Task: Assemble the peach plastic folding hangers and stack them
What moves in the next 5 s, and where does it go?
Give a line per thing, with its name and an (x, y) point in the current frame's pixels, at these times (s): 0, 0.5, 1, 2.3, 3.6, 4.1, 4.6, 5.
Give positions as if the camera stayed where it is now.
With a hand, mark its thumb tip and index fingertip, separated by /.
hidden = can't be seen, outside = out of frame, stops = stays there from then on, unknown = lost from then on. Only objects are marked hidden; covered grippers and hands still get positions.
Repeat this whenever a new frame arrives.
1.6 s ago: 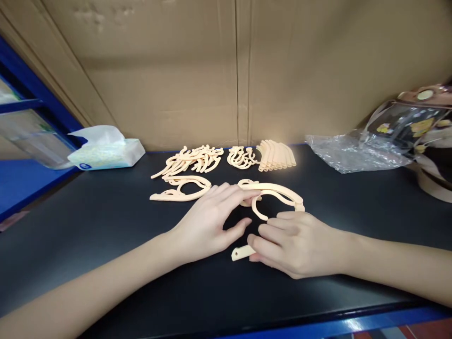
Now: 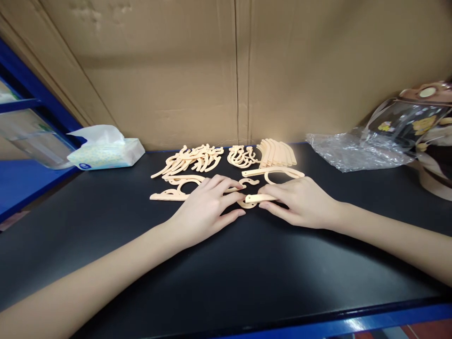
peach plastic folding hanger: (277, 179) (274, 179) (276, 177) (275, 182) (273, 189) (273, 189) (270, 188) (269, 189)
small curved peach hanger extension: (244, 203) (238, 208) (234, 206) (236, 209) (240, 217) (236, 217) (236, 221) hidden
left hand: (243, 212)/(244, 204) (245, 214)/(240, 212) (232, 208)/(228, 212) (246, 214)/(229, 220) (245, 218)/(231, 218) (242, 217)/(230, 222) (242, 220)/(230, 225) (247, 222)/(236, 225)
right hand: (263, 204)/(262, 200) (264, 205)/(257, 202) (264, 202)/(250, 195) (262, 214)/(253, 201) (262, 216)/(256, 213) (260, 216)/(255, 213) (260, 217)/(256, 214) (260, 222)/(256, 214)

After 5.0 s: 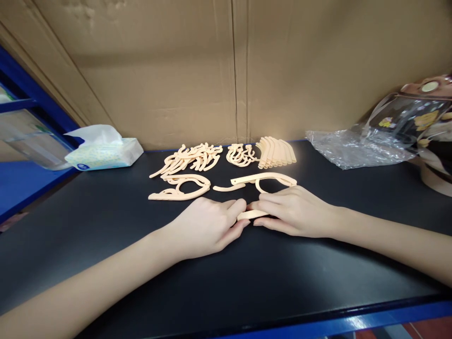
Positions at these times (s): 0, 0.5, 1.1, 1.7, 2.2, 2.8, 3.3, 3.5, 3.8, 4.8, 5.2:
peach plastic folding hanger: (267, 187) (263, 191) (269, 194) (266, 190) (265, 189) (272, 194) (272, 194) (273, 195) (272, 195) (254, 189) (249, 195)
small curved peach hanger extension: hidden hidden hidden hidden hidden (237, 194) (266, 210) (268, 212) (268, 212) (243, 202) (242, 199)
left hand: (245, 221)/(234, 224) (241, 216)/(230, 220) (228, 228)/(225, 233) (231, 203)/(234, 197) (223, 197)/(208, 201) (250, 223)/(234, 210) (252, 236)/(253, 224) (251, 235)/(254, 224) (251, 233)/(256, 225) (238, 203)/(240, 187) (239, 198)/(239, 187)
right hand: (258, 221)/(254, 213) (267, 178)/(266, 184) (269, 180)/(261, 178) (270, 180)/(261, 178) (269, 181)/(261, 180) (269, 182)/(261, 180) (269, 181)/(261, 180) (269, 181)/(261, 180) (269, 182)/(261, 181) (265, 189)/(258, 183) (260, 197)/(254, 191)

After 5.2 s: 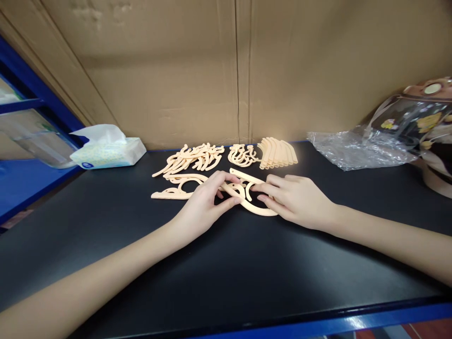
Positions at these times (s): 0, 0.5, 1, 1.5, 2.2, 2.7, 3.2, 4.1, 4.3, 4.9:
peach plastic folding hanger: (251, 194) (247, 203) (236, 211) (233, 208) (225, 209) (224, 208) (233, 219) (247, 209) (246, 207) (245, 205)
small curved peach hanger extension: (244, 199) (238, 202) (232, 196) (235, 192) (238, 188) (239, 187) hidden hidden hidden hidden
small curved peach hanger extension: (240, 185) (240, 185) (240, 185) (249, 181) (262, 196) (262, 187) (288, 192) (274, 195) (279, 191) (269, 192)
left hand: (241, 197)/(241, 186) (240, 196)/(238, 183) (236, 202)/(242, 184) (234, 194)/(240, 197) (229, 191)/(232, 195) (228, 188)/(230, 194) (250, 228)/(251, 215) (247, 217)/(242, 220) (247, 216)/(241, 220) (247, 212)/(239, 216)
right hand: (262, 197)/(256, 191) (258, 215)/(251, 202) (262, 217)/(249, 216) (262, 192)/(253, 173) (261, 226)/(261, 222) (284, 192)/(265, 201) (293, 190)/(285, 196) (281, 197)/(289, 200) (277, 199)/(277, 192) (271, 197)/(272, 196)

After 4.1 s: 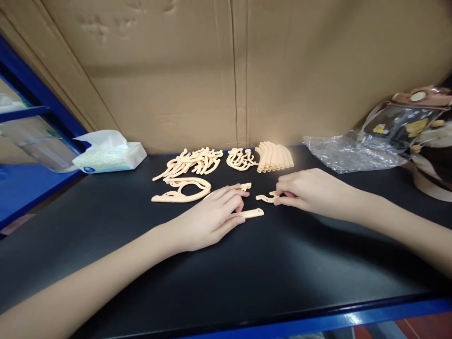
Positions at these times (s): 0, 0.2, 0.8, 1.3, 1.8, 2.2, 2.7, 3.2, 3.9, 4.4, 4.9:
peach plastic folding hanger: (244, 211) (243, 209) (242, 207) (241, 207) (241, 206) stops
left hand: (244, 218)/(239, 222) (244, 218)/(238, 222) (243, 214)/(237, 218) (243, 214)/(237, 218) (243, 213)/(237, 218) (243, 212)/(237, 218) (242, 209)/(236, 215) (242, 208)/(243, 211) (242, 210)/(242, 215) stops
right hand: (277, 199)/(284, 203) (273, 202)/(273, 195) (267, 199)/(268, 199) (267, 204)/(266, 201) (267, 206)/(266, 205) (269, 200)/(270, 199) (267, 194)/(276, 206) (266, 194)/(269, 208) (268, 193)/(272, 206) (269, 201)/(274, 208) (259, 204)/(275, 210)

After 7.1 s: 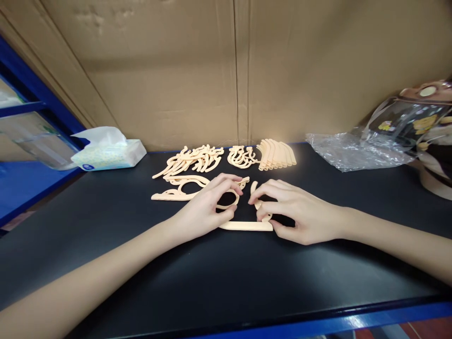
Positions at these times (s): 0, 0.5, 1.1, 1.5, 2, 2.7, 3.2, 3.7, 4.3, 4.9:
peach plastic folding hanger: (234, 209) (233, 211) (233, 214) (241, 208) (249, 206) (249, 206) (255, 204) (250, 205) (247, 192) (247, 194)
small curved peach hanger extension: hidden hidden hidden hidden (235, 200) (237, 199) (245, 204) (241, 210) (237, 200) (237, 203)
small curved peach hanger extension: (258, 203) (253, 216) (254, 235) (259, 217) (264, 199) (259, 198) (255, 191) (245, 194) (243, 179) (244, 181)
left hand: (236, 206)/(244, 200) (237, 202)/(239, 193) (237, 203)/(240, 194) (239, 201)/(243, 198) (223, 196)/(243, 194) (230, 196)/(244, 187) (240, 212)/(248, 179) (249, 225)/(249, 180) (243, 213)/(246, 174) (244, 215)/(246, 176)
right hand: (272, 220)/(263, 227) (265, 247)/(265, 239) (275, 247)/(249, 251) (273, 211)/(254, 218) (277, 193)/(258, 201) (266, 193)/(263, 194) (262, 203)/(252, 194) (260, 205)/(251, 193) (262, 185)/(271, 195) (262, 189)/(272, 198)

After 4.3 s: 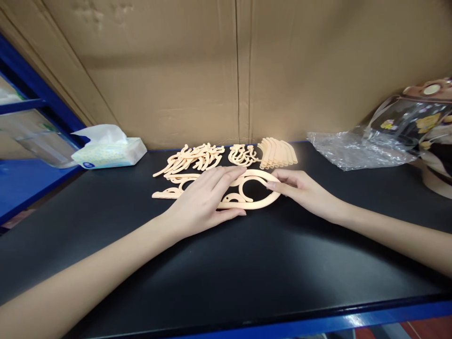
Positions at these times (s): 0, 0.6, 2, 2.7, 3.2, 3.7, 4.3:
peach plastic folding hanger: (249, 190) (249, 192) (187, 183) stops
left hand: (245, 211)/(247, 172) (246, 214)/(248, 174) (177, 192)/(186, 161) (178, 193)/(188, 164) stops
right hand: (264, 183)/(273, 194) (264, 187)/(274, 196) (262, 206)/(252, 192) stops

